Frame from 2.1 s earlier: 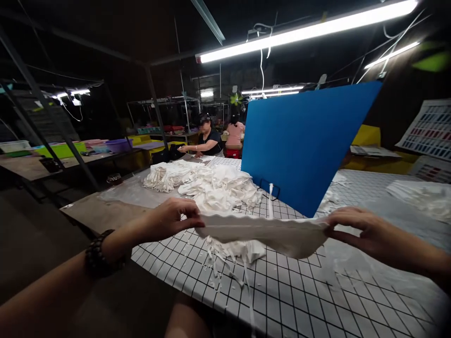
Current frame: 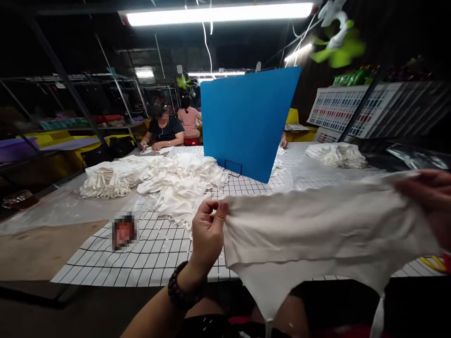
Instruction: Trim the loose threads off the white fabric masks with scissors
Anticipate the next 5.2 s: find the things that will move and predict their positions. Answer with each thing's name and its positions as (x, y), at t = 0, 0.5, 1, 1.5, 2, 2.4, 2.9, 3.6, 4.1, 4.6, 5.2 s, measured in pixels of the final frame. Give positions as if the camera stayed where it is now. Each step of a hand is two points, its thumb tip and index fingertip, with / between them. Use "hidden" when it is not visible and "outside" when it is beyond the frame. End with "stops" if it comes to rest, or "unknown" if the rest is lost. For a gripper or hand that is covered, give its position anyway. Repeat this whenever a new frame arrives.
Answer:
white fabric mask with straps: (321, 235) (265, 239) (233, 222) (238, 215) (251, 229) (245, 220) (246, 222) (247, 224) (247, 224) (246, 225) (244, 221)
left hand: (226, 205)/(224, 208) (229, 216)/(229, 216) (205, 208)/(202, 211) (200, 209)/(198, 211) (214, 211)/(214, 214) (217, 214)/(217, 208) (221, 280)/(237, 264) (224, 285)/(240, 266) (229, 289)/(241, 267) (233, 292)/(245, 284) (234, 291)/(243, 285)

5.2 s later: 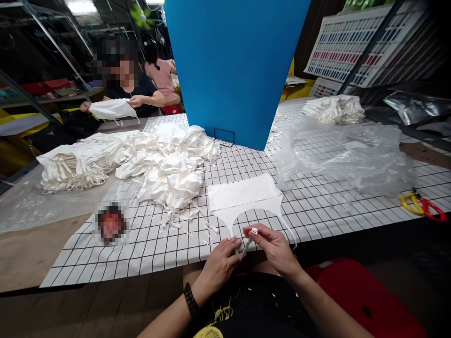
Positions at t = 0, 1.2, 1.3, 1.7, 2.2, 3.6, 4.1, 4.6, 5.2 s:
white fabric mask with straps: (245, 197) (245, 190) (245, 190) (244, 190) (244, 190) (244, 190) (242, 188) (245, 192) (252, 193)
left hand: (238, 262)/(247, 256) (230, 205)/(233, 204) (231, 205)/(233, 204) (231, 205)/(232, 205) (231, 206)/(232, 206) (231, 205)/(234, 204) (239, 206)/(251, 199) (279, 227)/(285, 212) (302, 242)/(316, 242)
right hand: (250, 234)/(244, 232) (235, 204)/(235, 206) (235, 204)/(234, 205) (235, 203)/(234, 204) (235, 203)/(234, 203) (231, 200)/(231, 205) (292, 254)/(295, 252) (329, 271)/(323, 275) (346, 255)/(340, 251)

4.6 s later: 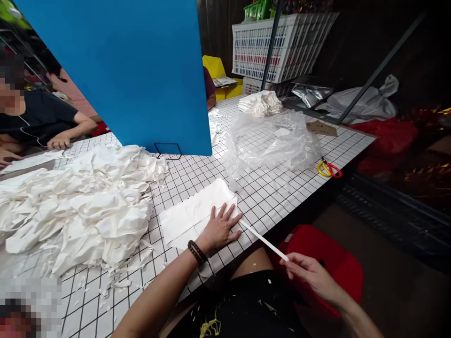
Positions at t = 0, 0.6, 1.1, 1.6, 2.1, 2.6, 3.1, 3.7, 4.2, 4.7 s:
left hand: (240, 233)/(242, 215) (261, 242)/(271, 236) (217, 213)/(222, 202) (222, 209)/(223, 204) (216, 208)/(221, 207) (217, 208)/(220, 210) (218, 210)/(220, 213) (217, 210)/(221, 211) (217, 209)/(221, 210) (219, 206)/(221, 205)
right hand: (286, 261)/(283, 266) (290, 247)/(286, 245) (235, 207)/(233, 210) (225, 204)/(225, 208) (218, 209)/(221, 216) (216, 208)/(218, 213) (217, 209)/(220, 213) (219, 208)/(221, 213) stops

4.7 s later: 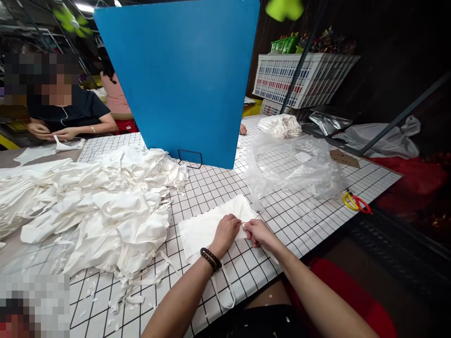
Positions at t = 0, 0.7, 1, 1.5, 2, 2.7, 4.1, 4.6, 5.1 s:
white fabric mask with straps: (213, 224) (211, 224) (210, 225) (208, 226) (208, 226) (210, 224) (219, 233) stops
white fabric mask with straps: hidden hidden hidden hidden hidden hidden (142, 241) (145, 235) (212, 248)
left hand: (240, 224)/(242, 223) (239, 225)/(241, 224) (239, 224)/(240, 224) (240, 225)/(240, 227) (240, 225)/(240, 229) (240, 225)/(241, 230) (213, 239)/(200, 222) (148, 247)/(137, 246) (155, 246)/(160, 246)
right hand: (242, 223)/(242, 229) (239, 224)/(241, 229) (240, 225)/(243, 230) (239, 224)/(242, 228) (240, 222)/(242, 224) (241, 222)/(242, 226) (246, 217)/(242, 208) (152, 222)/(158, 223) (233, 230)/(240, 227)

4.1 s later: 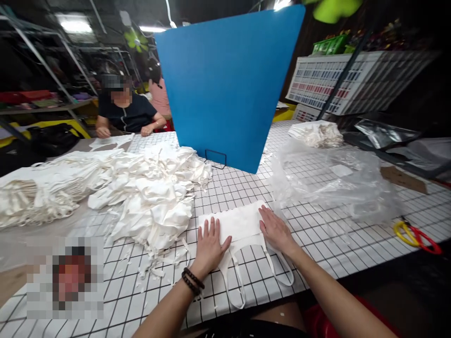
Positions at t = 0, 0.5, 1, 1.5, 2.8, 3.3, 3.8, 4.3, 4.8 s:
white fabric mask with straps: (169, 223) (171, 219) (228, 243) (242, 255) (237, 238) (238, 231) (236, 231) (219, 221) (220, 232)
left hand: (229, 237)/(219, 219) (173, 229)/(165, 226) (180, 229)/(184, 231) (230, 227)/(236, 224) (242, 210)/(235, 222) (203, 192)/(213, 202) (191, 202)/(209, 196) (200, 204)/(218, 200) (189, 212)/(205, 221)
right hand: (265, 223)/(262, 213) (179, 209)/(184, 211) (252, 230)/(259, 229) (253, 246)/(253, 243) (262, 236)/(257, 226) unknown

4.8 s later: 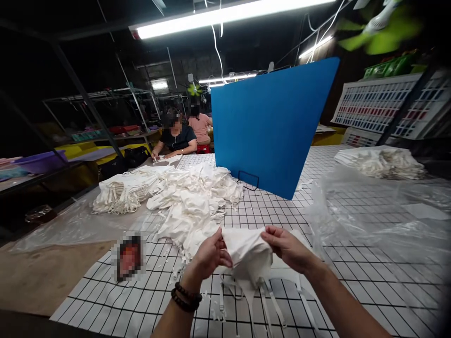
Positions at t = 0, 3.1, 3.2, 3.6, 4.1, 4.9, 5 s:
white fabric mask with straps: (247, 252) outside outside (273, 264) (265, 258) (261, 252) (261, 252)
left hand: (220, 224)/(233, 237) (232, 331)/(217, 327) (226, 312)/(216, 312) (232, 236)/(228, 240) (230, 233)/(228, 236) (324, 279)/(310, 251) (331, 287)/(310, 251)

